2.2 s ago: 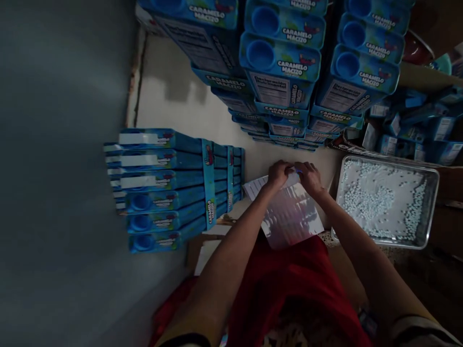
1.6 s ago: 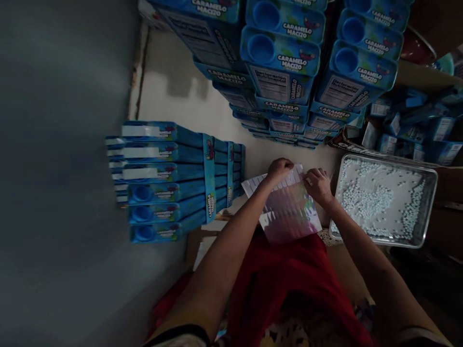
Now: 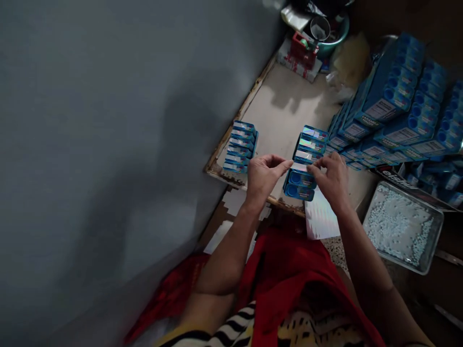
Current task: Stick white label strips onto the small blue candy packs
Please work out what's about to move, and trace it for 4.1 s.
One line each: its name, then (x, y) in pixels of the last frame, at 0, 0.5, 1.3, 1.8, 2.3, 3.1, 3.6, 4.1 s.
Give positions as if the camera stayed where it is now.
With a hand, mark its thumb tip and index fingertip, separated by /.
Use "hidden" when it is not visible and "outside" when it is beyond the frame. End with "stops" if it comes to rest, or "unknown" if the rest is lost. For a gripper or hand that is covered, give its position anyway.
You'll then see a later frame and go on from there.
sheet of white label strips: (321, 216) (321, 216) (321, 216) (324, 204) (325, 209) (339, 210) (341, 212) (341, 217)
left hand: (295, 158)/(288, 164) (295, 158)/(288, 165) (279, 170)/(272, 169) (304, 205)/(299, 202) unknown
right hand: (311, 162)/(313, 169) (310, 163)/(312, 170) (312, 169)/(321, 170) (339, 199)/(345, 197) (341, 195)/(347, 192) (354, 204)/(350, 196) (357, 204)/(354, 201) (340, 199)/(335, 200)

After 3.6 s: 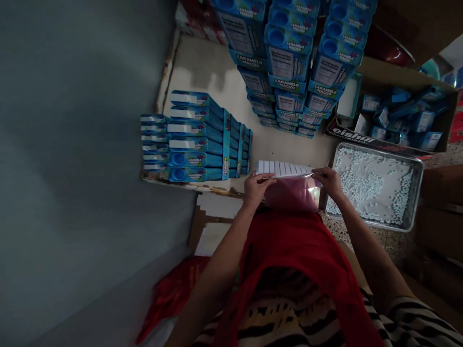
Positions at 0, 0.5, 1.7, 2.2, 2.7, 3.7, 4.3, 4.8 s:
white label strip: hidden hidden hidden hidden hidden (199, 192) (161, 159) (185, 159)
left hand: (276, 179)/(273, 175) (285, 174)/(284, 173) (271, 169)/(269, 164) (267, 169)/(268, 158) unknown
right hand: (313, 174)/(312, 172) (290, 173)/(288, 176) (316, 156)/(319, 164) (271, 173)/(267, 164) (274, 180)/(270, 177) (213, 189)/(237, 198) (187, 153)/(198, 161) (191, 154)/(214, 147)

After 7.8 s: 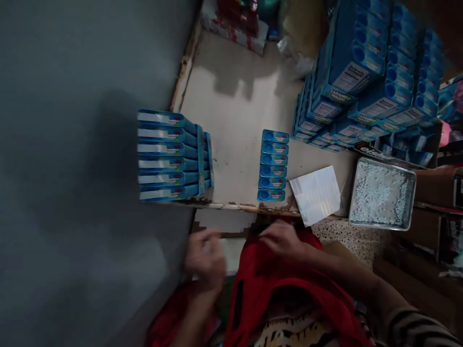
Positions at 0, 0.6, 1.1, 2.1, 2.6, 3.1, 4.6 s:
white label strip: hidden hidden hidden hidden (277, 161) hidden (268, 147)
left hand: (221, 227)/(220, 224) (295, 180)/(295, 180) (293, 178)/(295, 178) (268, 139)/(267, 143) (263, 128)/(261, 131) (264, 132)/(256, 133) (266, 144)/(259, 149)
right hand: (263, 232)/(259, 232) (303, 183)/(298, 175) (309, 196)/(307, 197) (284, 138)/(285, 145) (277, 130)/(279, 136) unknown

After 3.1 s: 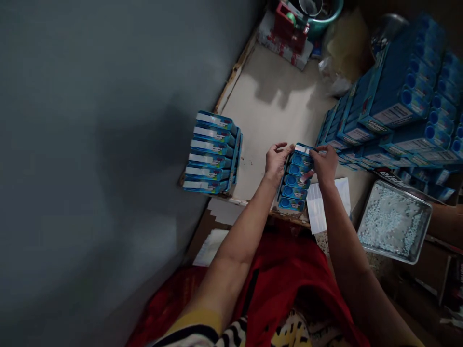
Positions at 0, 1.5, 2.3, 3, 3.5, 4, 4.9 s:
white label strip: hidden hidden hidden hidden (346, 210) (298, 180) (296, 170)
left hand: (294, 145)/(286, 145) (295, 157)/(286, 160) (314, 188)/(315, 184) (310, 186)/(310, 186) (343, 205)/(336, 204) (291, 174)/(287, 178) (282, 167)/(272, 167)

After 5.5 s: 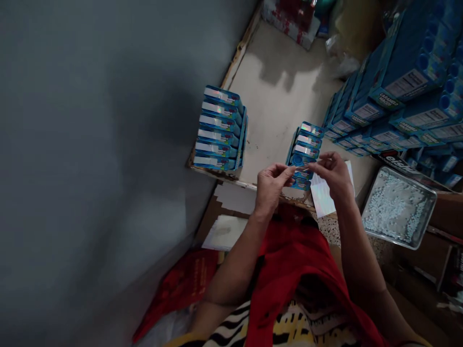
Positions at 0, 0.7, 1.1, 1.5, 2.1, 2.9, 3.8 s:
white label strip: (302, 169) (295, 159) stops
white label strip: hidden hidden hidden hidden hidden (367, 188) (293, 171)
left hand: (300, 166)/(292, 173) (292, 154)/(283, 158) (289, 158)/(280, 160) (325, 187)/(324, 180) (322, 171)/(322, 171) (348, 181)/(342, 187) (287, 166)/(282, 171)
right hand: (308, 160)/(319, 160) (303, 159)/(314, 155) (302, 157)/(316, 159) (338, 182)/(339, 183) (331, 177)/(325, 168) (360, 194)/(359, 196) (301, 169)/(303, 175)

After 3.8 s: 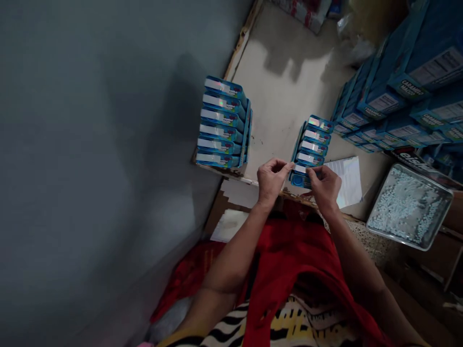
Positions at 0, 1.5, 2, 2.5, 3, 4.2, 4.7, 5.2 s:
sheet of white label strips: (342, 183) (342, 183) (342, 183) (342, 183) (342, 184) (334, 187) stops
tray of six blue candy packs: (311, 151) (311, 151) (314, 153) (199, 102) (192, 107) stops
white label strip: (300, 169) (183, 134) stops
white label strip: hidden (296, 181) (256, 171) (181, 153) stops
white label strip: hidden hidden hidden hidden hidden (357, 179) (326, 154) (304, 127)
left hand: (293, 162)/(288, 168) (297, 176)/(286, 178) (306, 149)/(303, 138) (171, 87)/(187, 78) (304, 185)/(303, 175) (347, 163)/(346, 171) (321, 150)/(315, 154) (297, 122)/(295, 125)
right hand: (308, 166)/(311, 172) (306, 178)/(316, 180) (331, 152)/(319, 142) (209, 97)/(238, 77) (326, 173)/(321, 170) (366, 185)/(361, 187) (335, 154)/(331, 158) (314, 127)/(313, 131)

